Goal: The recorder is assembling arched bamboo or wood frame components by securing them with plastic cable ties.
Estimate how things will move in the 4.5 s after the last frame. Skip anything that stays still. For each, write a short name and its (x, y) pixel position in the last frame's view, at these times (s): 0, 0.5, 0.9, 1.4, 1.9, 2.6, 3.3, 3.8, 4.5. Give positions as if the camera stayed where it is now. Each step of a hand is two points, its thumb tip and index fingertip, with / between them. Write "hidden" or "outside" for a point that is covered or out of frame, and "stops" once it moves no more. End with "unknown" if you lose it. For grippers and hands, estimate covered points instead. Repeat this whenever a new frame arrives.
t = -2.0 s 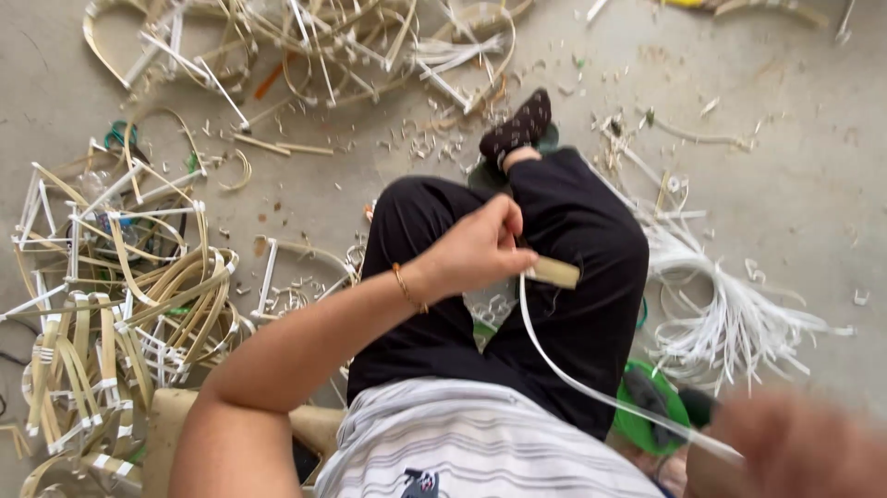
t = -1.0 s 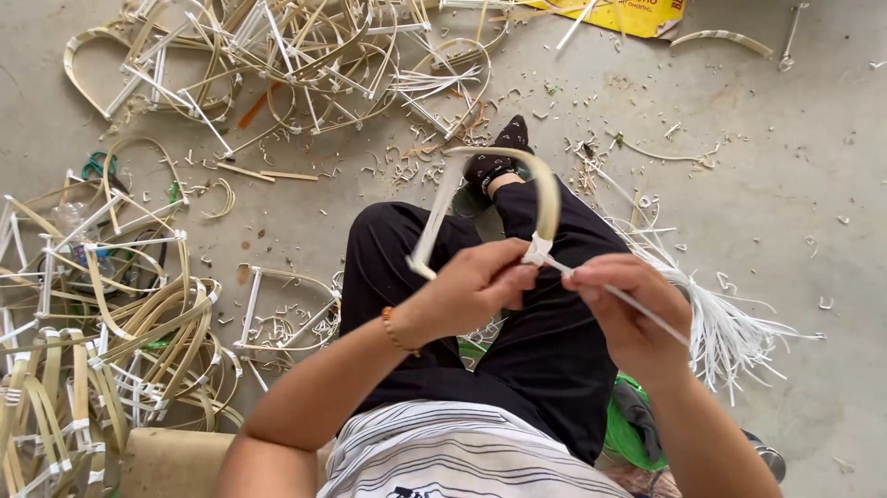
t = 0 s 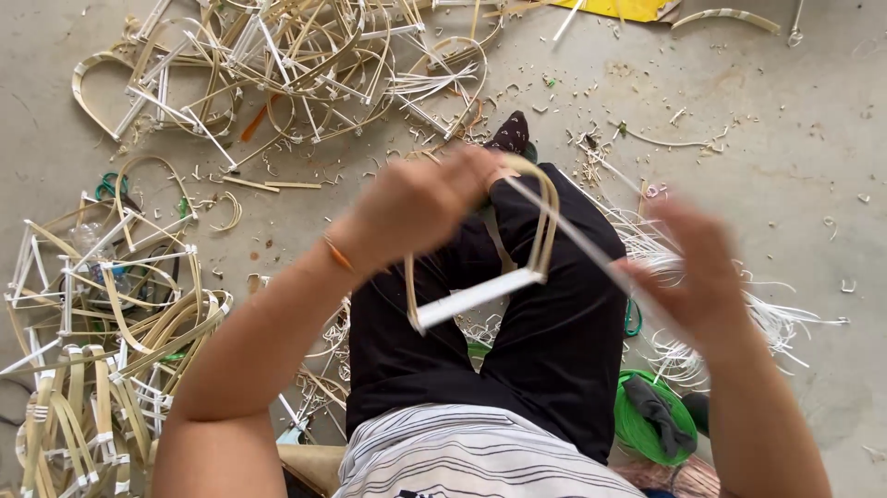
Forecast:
arched bamboo frame with white crossbar: (482, 242) (588, 260) (614, 292) (590, 264) (641, 316) (612, 292) (599, 304) (628, 324) (608, 259)
white plastic binding strip: (579, 241) (522, 177) (529, 265) (533, 230) (521, 280) (517, 277) (535, 244) (509, 256) (519, 260)
left hand: (466, 177)/(482, 158) (480, 250)/(488, 250) (501, 269)/(510, 268) (498, 266)/(504, 263) (504, 270)/(511, 267) (503, 270)/(512, 271) (497, 258)/(503, 259) (498, 261)/(502, 257) (494, 256)/(501, 251)
right hand: (629, 261)/(665, 216) (482, 245)/(464, 212) (569, 273)/(566, 261) (539, 286)/(539, 274) (508, 293)/(512, 289) (542, 258)/(543, 248) (544, 261)/(541, 258) (513, 264)/(517, 252) (540, 274)/(546, 257)

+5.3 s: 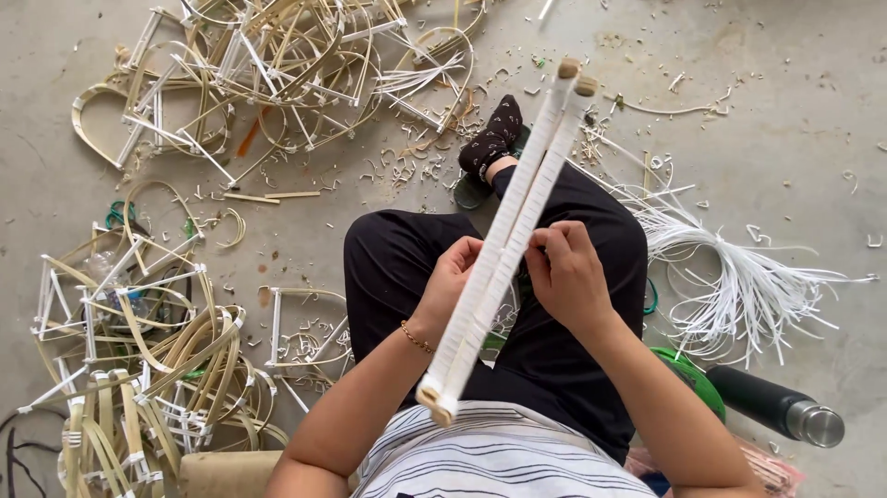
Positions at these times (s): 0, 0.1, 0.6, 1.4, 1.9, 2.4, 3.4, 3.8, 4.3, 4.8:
arched bamboo frame with white crossbar: (506, 242) (530, 266) (532, 278) (497, 324) (474, 330) (436, 173) (571, 334) (483, 225) (523, 231) (551, 231)
white plastic binding strip: (503, 252) (501, 253) (509, 250) (513, 276) (550, 280) (579, 252) (574, 296) (585, 267) (586, 254) (594, 272)
teal-handled scissors: (649, 295) (649, 295) (649, 295) (649, 295) (649, 295) (605, 293) (674, 289) (609, 310) (639, 324) (639, 291)
left hand: (492, 254)/(499, 253) (493, 255)/(501, 253) (499, 254)/(505, 250) (507, 285)/(514, 275) (524, 307)/(524, 313) (544, 231)/(562, 246) (557, 290)/(556, 310) (560, 238)/(578, 278) (573, 242)/(591, 243) (584, 264)/(590, 276)
right hand: (527, 254)/(533, 237) (520, 258)/(517, 245) (527, 252)/(536, 237) (586, 280)/(589, 268) (544, 324)/(572, 336) (597, 306)/(614, 288) (615, 293)/(614, 307) (609, 317)/(624, 315) (608, 339)/(620, 334) (581, 320)/(619, 314)

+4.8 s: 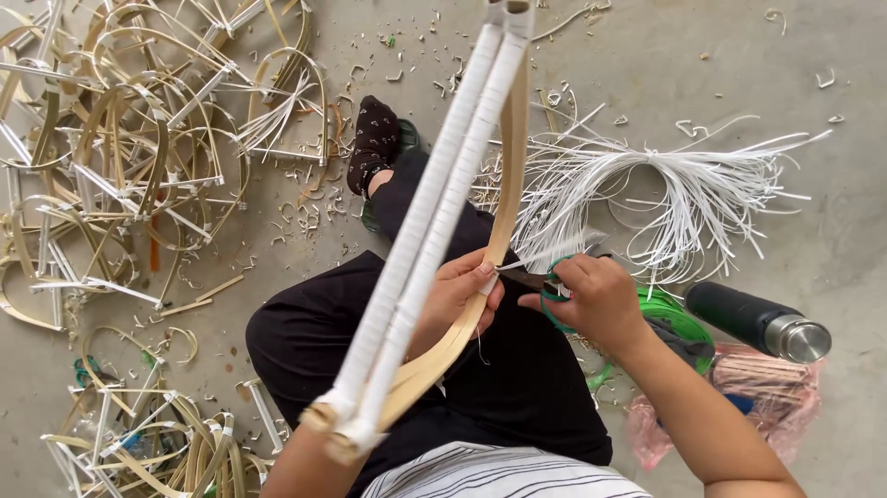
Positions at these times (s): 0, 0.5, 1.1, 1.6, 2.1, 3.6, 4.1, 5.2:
arched bamboo frame with white crossbar: (443, 242) (350, 109) (341, 221) (353, 260) (324, 274) (428, 257) (400, 291) (377, 280)
white plastic binding strip: hidden hidden (586, 104) (481, 204) (442, 273) (451, 297) (438, 327) (378, 311)
teal-handled scissors: (546, 288) (586, 253) (615, 265) (615, 265) (615, 265) (637, 275) (566, 328) (633, 243)
left hand: (491, 264)/(507, 269) (338, 221)/(363, 233) (300, 266)/(317, 264) (379, 304)/(385, 291) (314, 313)/(321, 308) (424, 304)/(415, 301) (423, 333)/(398, 331) (357, 332)/(376, 327)
right hand: (526, 306)/(563, 283) (584, 262)/(592, 253) (594, 134)/(597, 136) (448, 286)/(447, 278) (603, 229)/(612, 228) (609, 300)/(625, 282) (552, 383)/(592, 329) (440, 309)/(410, 274)

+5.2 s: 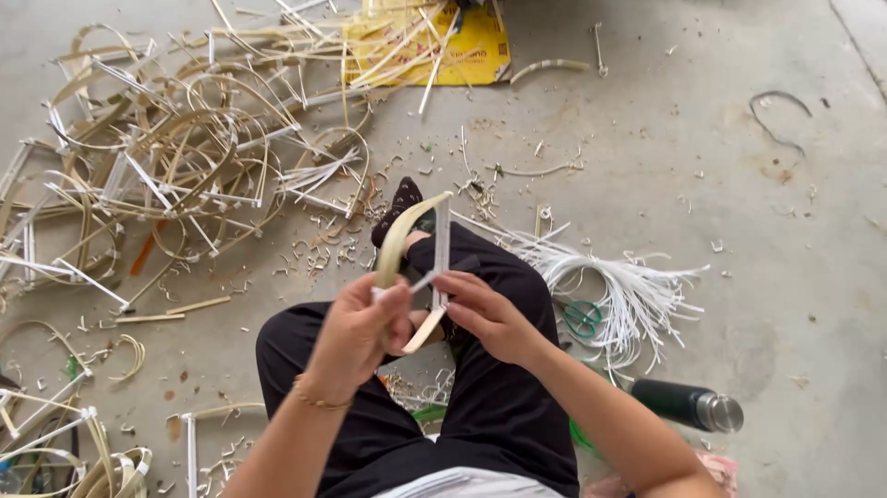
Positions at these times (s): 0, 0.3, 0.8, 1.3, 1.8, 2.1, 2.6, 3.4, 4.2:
arched bamboo frame with white crossbar: (416, 270) (441, 264) (308, 280) (405, 301) (407, 344) (403, 350) (402, 352) (390, 356) (418, 351)
white plastic binding strip: (423, 281) (430, 275) (461, 281) (697, 224) (451, 278) (445, 272) (466, 273) (461, 337) (374, 272)
left hand: (405, 291)/(413, 298) (393, 290)/(404, 300) (272, 298)/(287, 308) (367, 312)/(380, 328) (390, 340)/(390, 358) (389, 344)/(384, 360) (389, 358)/(385, 345) stops
right hand: (449, 312)/(429, 284) (440, 318)/(432, 307) (623, 253)/(617, 250) (684, 239)/(679, 235) (429, 294)/(421, 288) (410, 310)/(404, 309) (427, 343)/(430, 329) (394, 365)/(399, 368) (381, 300)/(394, 308)

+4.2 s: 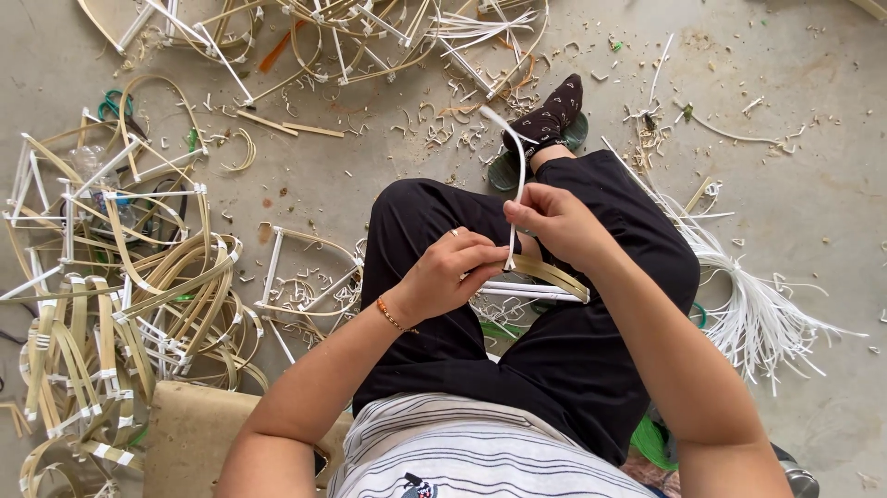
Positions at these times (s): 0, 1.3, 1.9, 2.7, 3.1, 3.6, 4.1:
arched bamboo frame with white crossbar: (534, 277) (494, 265) (531, 275) (517, 279) (524, 271) (498, 268) (515, 276)
white plastic binding strip: (521, 173) (512, 216) (536, 203) (467, 246) (536, 197) (548, 345) (547, 198)
left hand: (498, 271)/(506, 253) (494, 263)/(494, 258) (494, 283)/(499, 266) (482, 286)/(494, 264) (484, 273)/(492, 256) (484, 274)/(485, 258) (487, 287)/(491, 260)
right hand: (510, 205)/(516, 218) (506, 282)/(495, 271) (521, 217)/(520, 223) (477, 226)/(487, 236) (568, 215)/(571, 223) (509, 285)/(515, 284) (495, 216)/(501, 229)

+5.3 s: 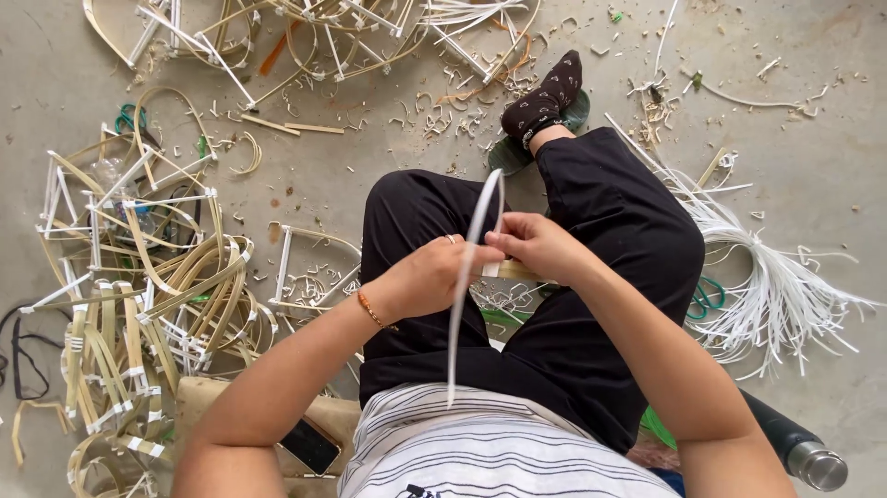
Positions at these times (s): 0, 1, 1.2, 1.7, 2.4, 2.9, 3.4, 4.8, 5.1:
arched bamboo frame with white crossbar: (510, 270) (510, 155) (545, 174) (567, 187) (569, 192) (574, 200) (589, 200) (576, 197) (576, 200)
white plastic binding strip: (474, 235) (684, 236) (487, 232) (627, 238) (627, 272) (643, 268) (627, 308) (628, 285) (615, 314)
left hand: (477, 277)/(496, 256) (475, 227)/(488, 221) (476, 228)/(497, 234) (494, 248)/(518, 258) (498, 248)/(522, 260) (503, 250)/(525, 263) stops
right hand: (491, 235)/(495, 247) (880, 265)/(879, 304) (756, 255)/(757, 254) (530, 241)/(536, 225) (519, 256)/(526, 234) (520, 263)/(526, 245) (532, 251)/(536, 235) (526, 257)/(529, 242) (524, 260)/(525, 240)

